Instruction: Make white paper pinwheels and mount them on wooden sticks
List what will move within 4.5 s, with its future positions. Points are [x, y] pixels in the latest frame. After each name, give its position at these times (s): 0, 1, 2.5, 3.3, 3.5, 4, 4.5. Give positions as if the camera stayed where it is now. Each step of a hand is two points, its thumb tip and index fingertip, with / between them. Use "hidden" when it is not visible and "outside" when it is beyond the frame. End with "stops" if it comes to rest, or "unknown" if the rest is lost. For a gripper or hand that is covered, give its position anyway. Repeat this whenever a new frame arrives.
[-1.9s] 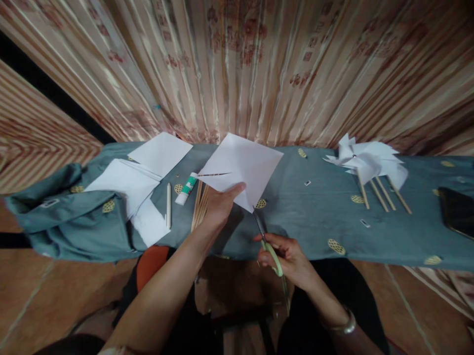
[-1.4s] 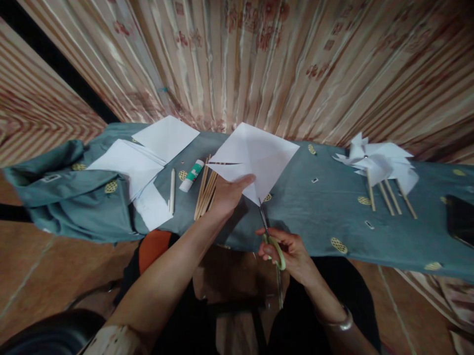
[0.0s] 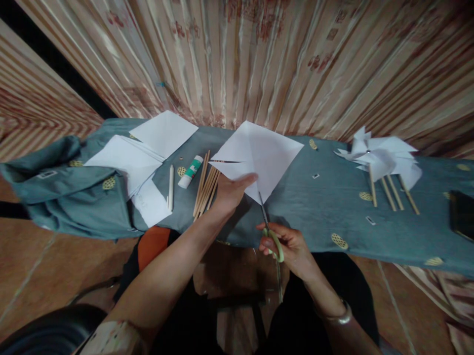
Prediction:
white paper square with diagonal slits: [254, 160] [259, 164] [261, 165] [264, 168] [264, 168] [267, 170] [269, 173]
left hand: [258, 175]/[247, 160] [263, 179]/[252, 164] [261, 181]/[255, 174] [262, 183]/[256, 176] [262, 184]/[256, 182] [264, 186]/[257, 175] [266, 189]/[258, 181]

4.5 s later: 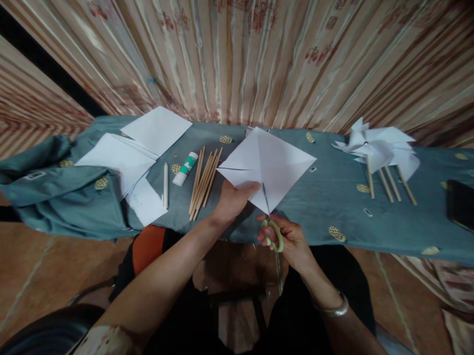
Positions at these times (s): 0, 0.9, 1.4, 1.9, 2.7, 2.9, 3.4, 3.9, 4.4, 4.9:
white paper square with diagonal slits: [264, 168] [265, 171] [266, 172] [267, 174] [265, 175] [265, 175] [252, 160] [271, 186] [276, 205] [277, 208]
green-handled scissors: [270, 221] [271, 220] [271, 220] [271, 220] [270, 219] [271, 219] [276, 228] [324, 202] [324, 201] [320, 202]
left hand: [261, 185]/[254, 176] [262, 187]/[256, 180] [263, 189]/[256, 180] [263, 190]/[258, 183] [263, 190]/[258, 184] [264, 190]/[258, 184] [251, 176]/[240, 159] [258, 200]/[258, 189] [259, 208]/[259, 209] [266, 200]/[262, 202]
right hand: [260, 228]/[256, 223] [262, 226]/[255, 224] [263, 227]/[256, 224] [261, 228]/[258, 226] [261, 226]/[258, 226] [263, 225]/[257, 225] [272, 237]/[265, 235] [327, 205]/[304, 201] [311, 204]/[305, 200] [302, 208]/[301, 202]

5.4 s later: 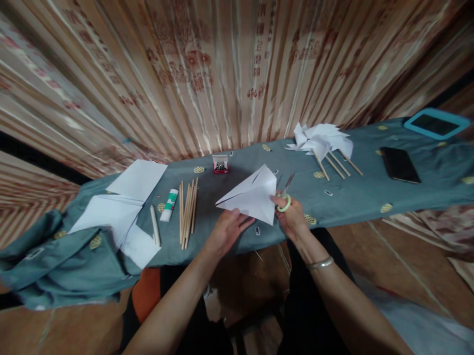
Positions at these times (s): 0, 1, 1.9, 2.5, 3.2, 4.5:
white paper square with diagonal slits: [254, 197] [212, 178] [219, 180] [220, 180] [219, 179] [229, 186]
green-handled scissors: [284, 194] [253, 228] stops
left hand: [239, 208]/[244, 204] [193, 184]/[194, 176] [201, 186]/[202, 178] [202, 186]/[203, 179] [201, 185]/[199, 178] [211, 190]/[213, 184]
right hand: [269, 196]/[275, 196] [249, 238]/[244, 237] [248, 238]/[243, 235] [248, 241]/[243, 237] [246, 240]/[244, 236] [247, 237]/[246, 233]

